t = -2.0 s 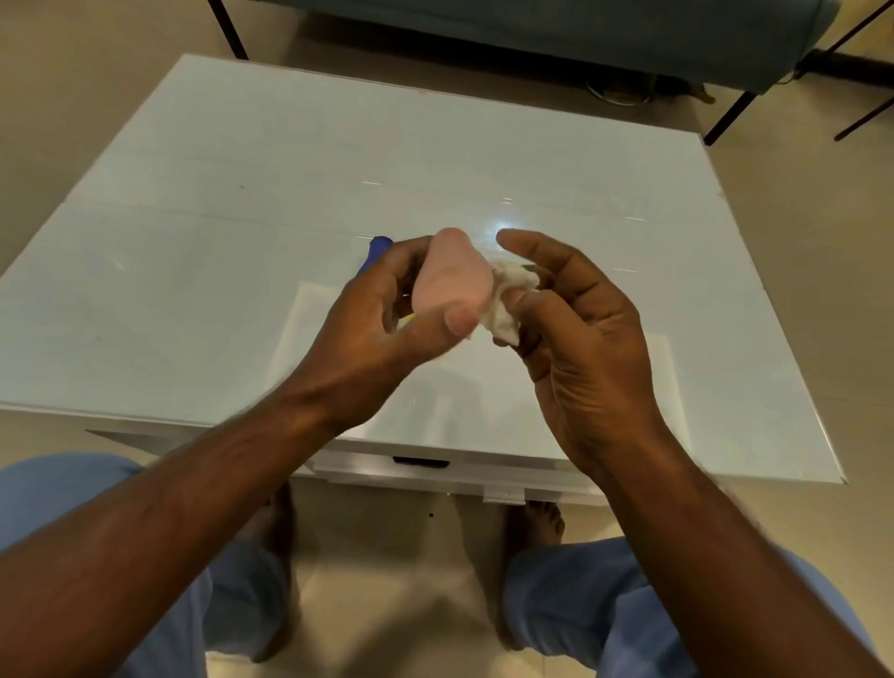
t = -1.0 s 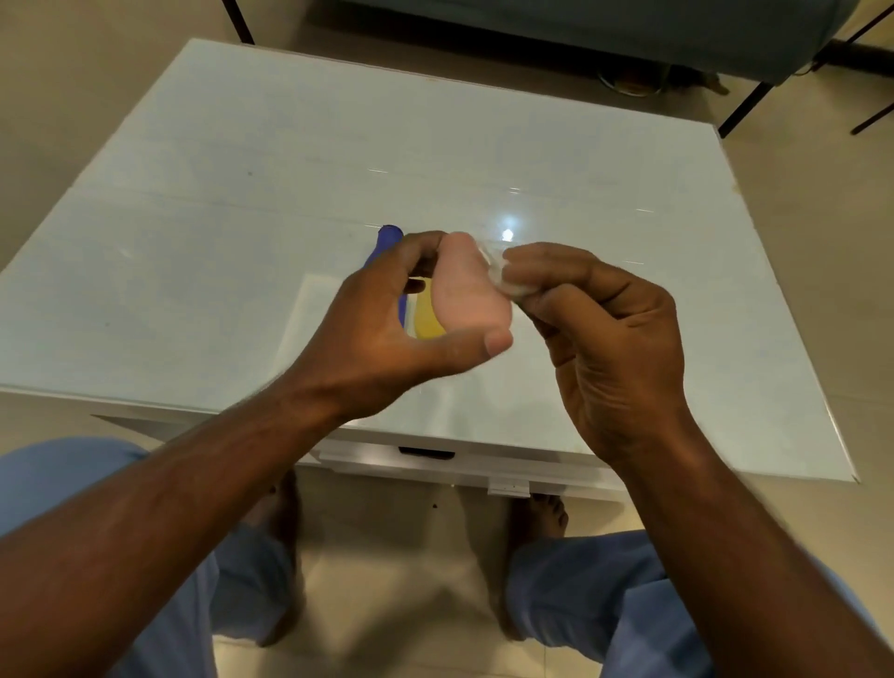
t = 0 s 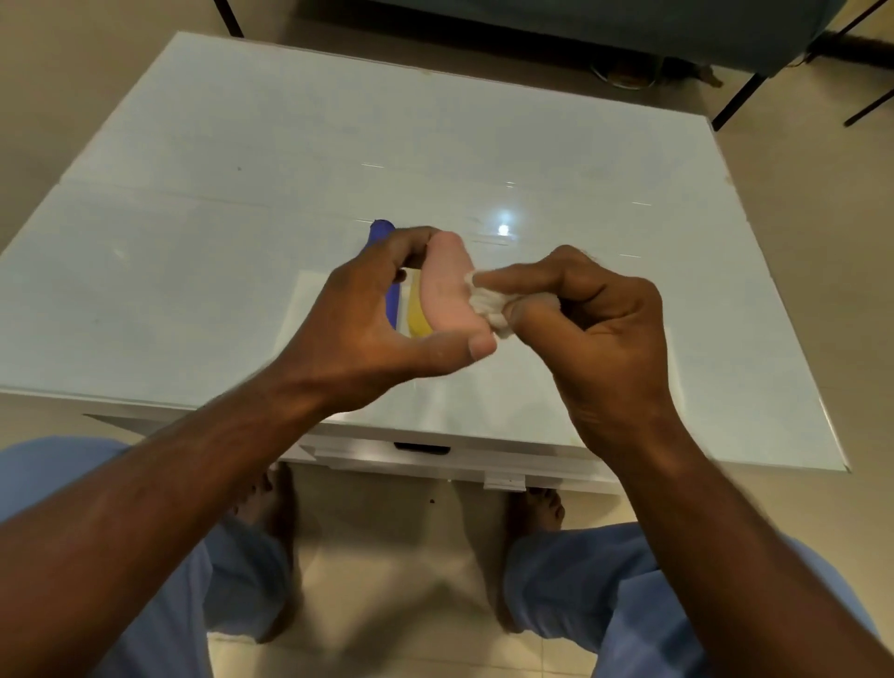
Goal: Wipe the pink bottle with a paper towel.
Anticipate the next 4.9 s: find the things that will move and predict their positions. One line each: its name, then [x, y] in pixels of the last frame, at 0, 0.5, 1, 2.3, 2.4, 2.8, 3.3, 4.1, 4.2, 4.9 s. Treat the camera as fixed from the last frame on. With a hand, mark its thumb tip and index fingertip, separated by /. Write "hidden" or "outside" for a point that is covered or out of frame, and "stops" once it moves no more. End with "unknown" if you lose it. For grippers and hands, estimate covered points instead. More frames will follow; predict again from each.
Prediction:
pink bottle: [448, 288] [485, 343] [471, 313] [442, 377] [453, 360] [448, 338] [425, 284] [461, 324] [464, 342] [467, 332]
crumpled white paper towel: [492, 302] [490, 295] [456, 344] [473, 351] [498, 329] [483, 324] [421, 367] [491, 278] [488, 276] [473, 305]
left hand: [483, 340]/[458, 245] [515, 405]/[500, 278] [509, 385]/[481, 289] [477, 445]/[443, 305] [480, 431]/[440, 293] [488, 414]/[447, 281] [445, 288]/[444, 243] [493, 371]/[461, 259] [491, 400]/[467, 270] [486, 392]/[460, 269]
right hand: [511, 300]/[495, 260] [513, 296]/[485, 273] [488, 346]/[455, 344] [474, 351]/[456, 333] [490, 324]/[478, 305] [485, 326]/[468, 315] [436, 333]/[435, 331] [495, 293]/[495, 272] [495, 293]/[496, 268] [499, 317]/[485, 311]

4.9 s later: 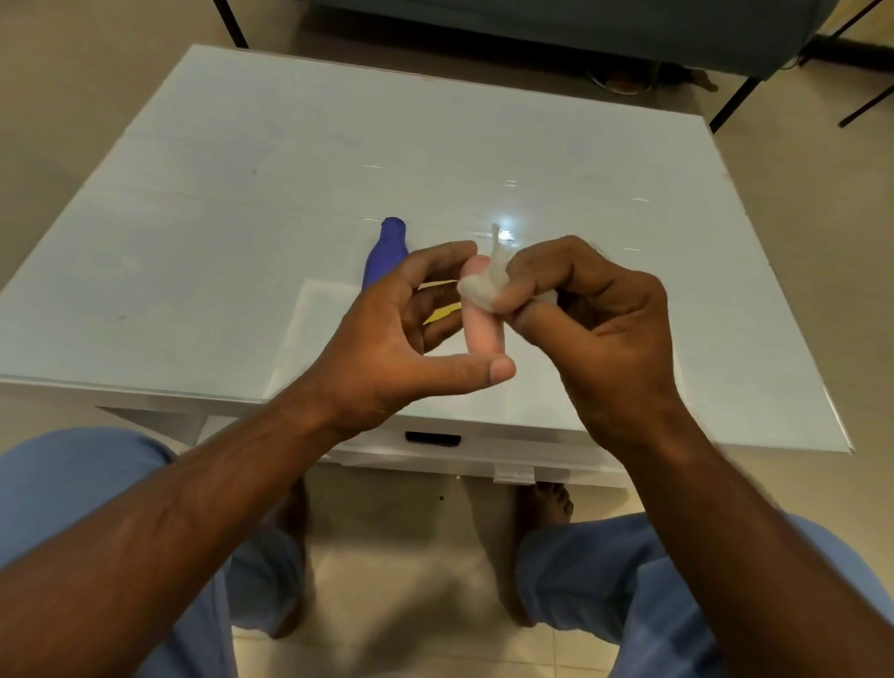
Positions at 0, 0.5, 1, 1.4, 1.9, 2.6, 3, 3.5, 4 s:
pink bottle: [481, 313] [471, 301] [474, 286] [488, 314] [469, 303] [457, 316] [461, 310] [461, 304] [445, 327]
crumpled white paper towel: [487, 285] [506, 294] [518, 260] [513, 268] [506, 292] [482, 327] [546, 270] [534, 282] [480, 328]
left hand: [500, 368]/[472, 256] [501, 370]/[468, 253] [504, 348]/[462, 247] [516, 380]/[478, 263] [503, 369]/[473, 228] [472, 336]/[490, 276] [477, 336]/[484, 283] [485, 329]/[478, 275] [450, 321]/[445, 291]
right hand: [512, 297]/[499, 289] [505, 293]/[503, 290] [515, 267]/[513, 259] [517, 276]/[515, 278] [502, 293]/[506, 292] [491, 330]/[487, 331] [564, 269]/[553, 261] [553, 284]/[534, 274] [465, 337]/[469, 330]

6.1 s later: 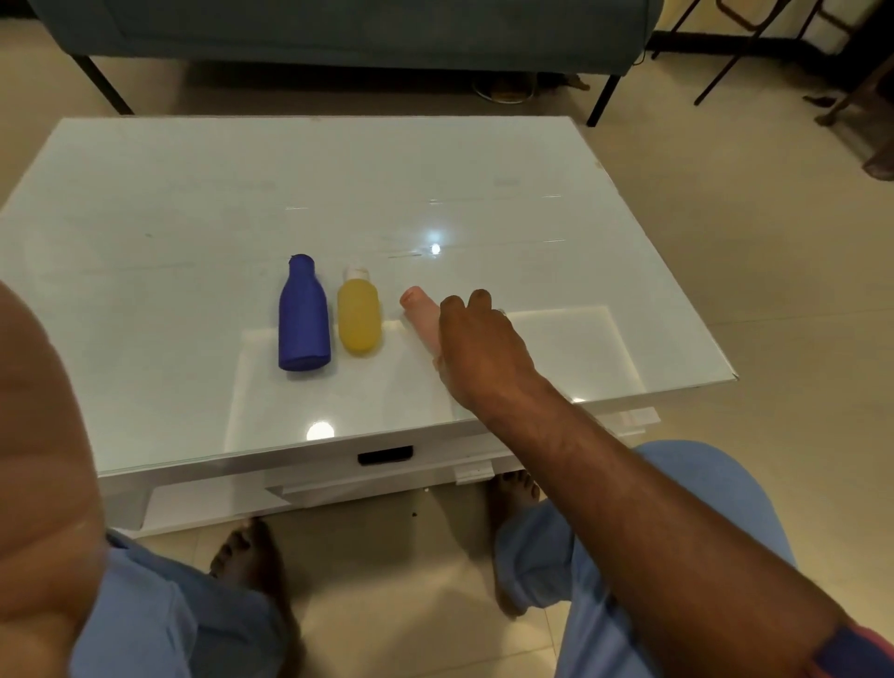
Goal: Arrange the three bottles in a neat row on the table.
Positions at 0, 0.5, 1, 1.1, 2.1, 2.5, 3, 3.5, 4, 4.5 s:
crumpled white paper towel: hidden hidden hidden hidden [426, 314] [388, 281] [357, 286] [367, 291] [360, 306] [427, 270]
blue bottle: [303, 317] [303, 317] [303, 317] [303, 317] [300, 309] [289, 294] [293, 290] [304, 286] [324, 289] [263, 312]
right hand: [453, 360]/[423, 288] [447, 357]/[432, 294] [438, 351]/[434, 314] [446, 340]/[428, 307] [411, 311]/[401, 304] [382, 299]/[381, 269] [362, 312]/[361, 290] [361, 311]/[369, 290] [354, 323]/[357, 306] [413, 264]/[420, 255]

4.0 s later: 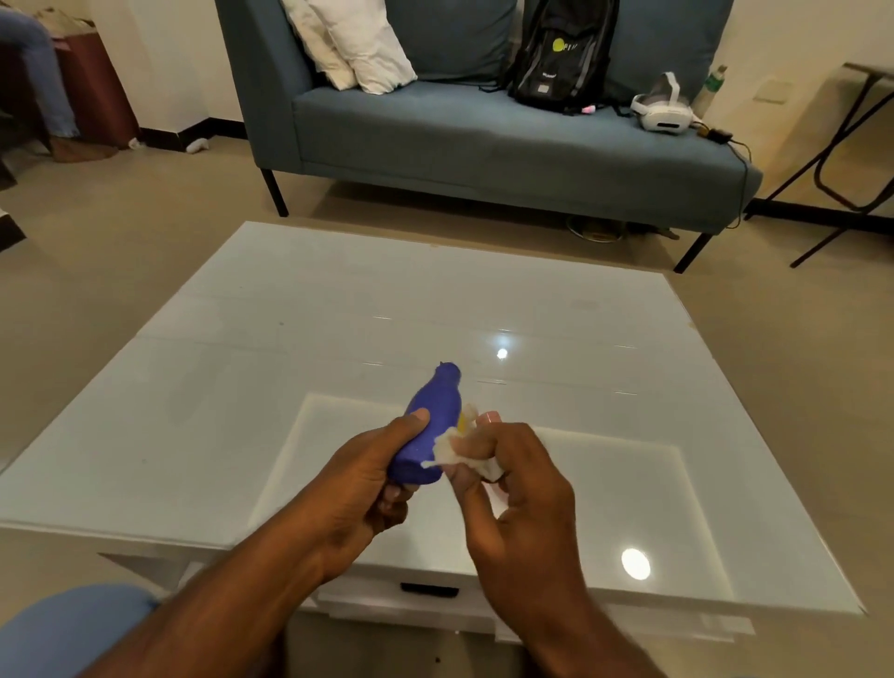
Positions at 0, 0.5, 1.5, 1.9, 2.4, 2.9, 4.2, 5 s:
pink bottle: [493, 424] [493, 424] [493, 424] [493, 424] [493, 424] [493, 424] [496, 455] [504, 449]
crumpled white paper towel: [461, 452] [526, 426] [530, 422] [533, 419] [534, 418] [536, 418] [512, 483] [556, 457]
blue bottle: [429, 424] [360, 417] [382, 422] stops
yellow bottle with white cap: [464, 421] [464, 421] [464, 421] [464, 421] [444, 431] stops
left hand: [426, 414]/[436, 451] [356, 416]/[329, 432] [386, 437]/[363, 396] [391, 444]/[361, 396] [431, 468]/[436, 416] [432, 471]/[439, 424] [438, 473]/[446, 422] [436, 478]/[439, 404]
right hand: [451, 465]/[459, 452] [515, 418]/[522, 410] [516, 417]/[523, 406] [519, 416]/[523, 403] [520, 415]/[527, 403] [523, 412]/[529, 399] [519, 504]/[500, 449] [569, 480]/[557, 442]

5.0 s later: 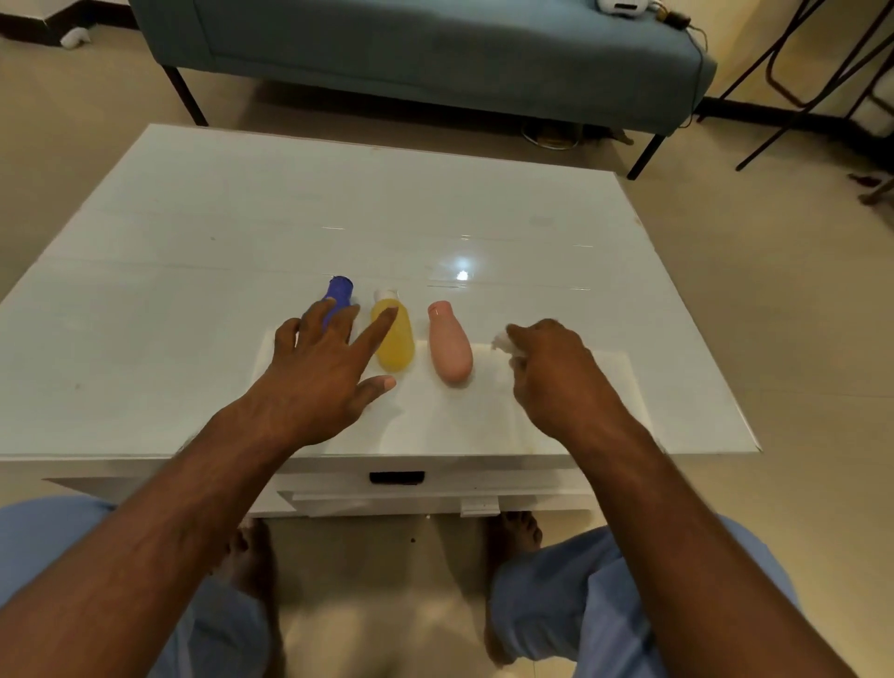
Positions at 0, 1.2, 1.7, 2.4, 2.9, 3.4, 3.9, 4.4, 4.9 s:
pink bottle: [448, 344] [448, 344] [448, 344] [448, 344] [448, 344] [448, 344] [448, 344] [446, 325] [422, 329]
crumpled white paper towel: [506, 344] [533, 385] [533, 385] [521, 385] [510, 386] [502, 383] [520, 388] stops
blue bottle: [334, 306] [334, 306] [334, 306] [334, 306] [334, 306] [334, 306] [334, 306] [339, 328] [351, 328]
left hand: [391, 374]/[388, 303] [367, 415]/[348, 335] [371, 415]/[350, 335] [390, 405]/[370, 327] [457, 373]/[449, 305] [466, 381]/[463, 334] [415, 347]/[415, 297] [337, 376]/[339, 302] [360, 374]/[358, 300]
right hand: [518, 364]/[506, 332] [434, 409]/[436, 347] [428, 400]/[442, 334] [461, 388]/[509, 332] [532, 397]/[514, 380] [520, 394]/[506, 376] [494, 342]/[504, 307] [457, 382]/[435, 322] [438, 373]/[423, 310]

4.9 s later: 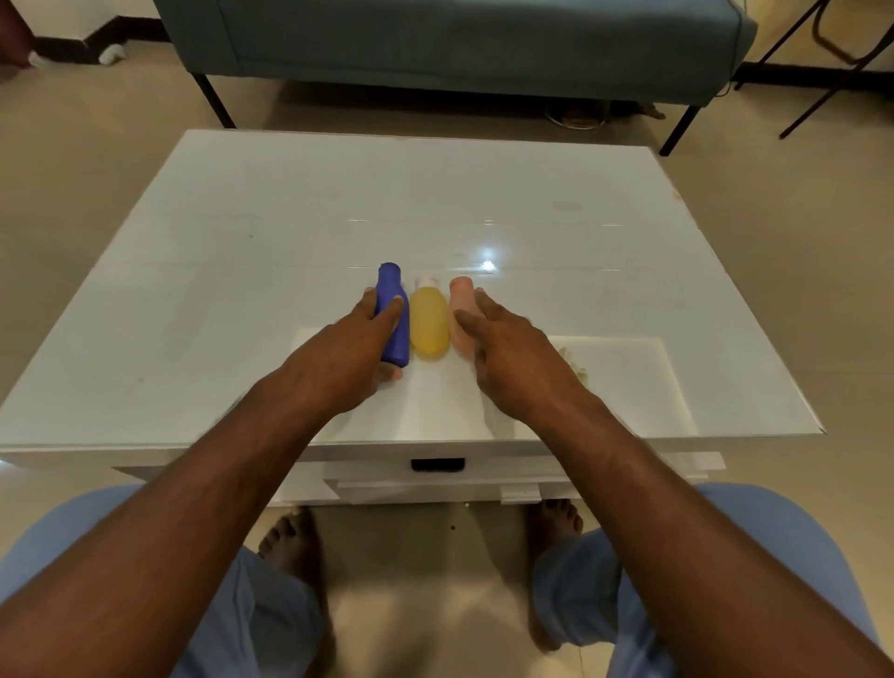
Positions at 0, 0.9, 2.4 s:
crumpled white paper towel: [573, 366] [478, 263] [441, 323]
blue bottle: [393, 316] [412, 312] [426, 432]
left hand: [400, 362]/[396, 289] [412, 355]/[408, 309] [448, 344]/[470, 423]
right hand: [478, 358]/[461, 297] [501, 287]/[493, 255] [445, 337]/[456, 329]

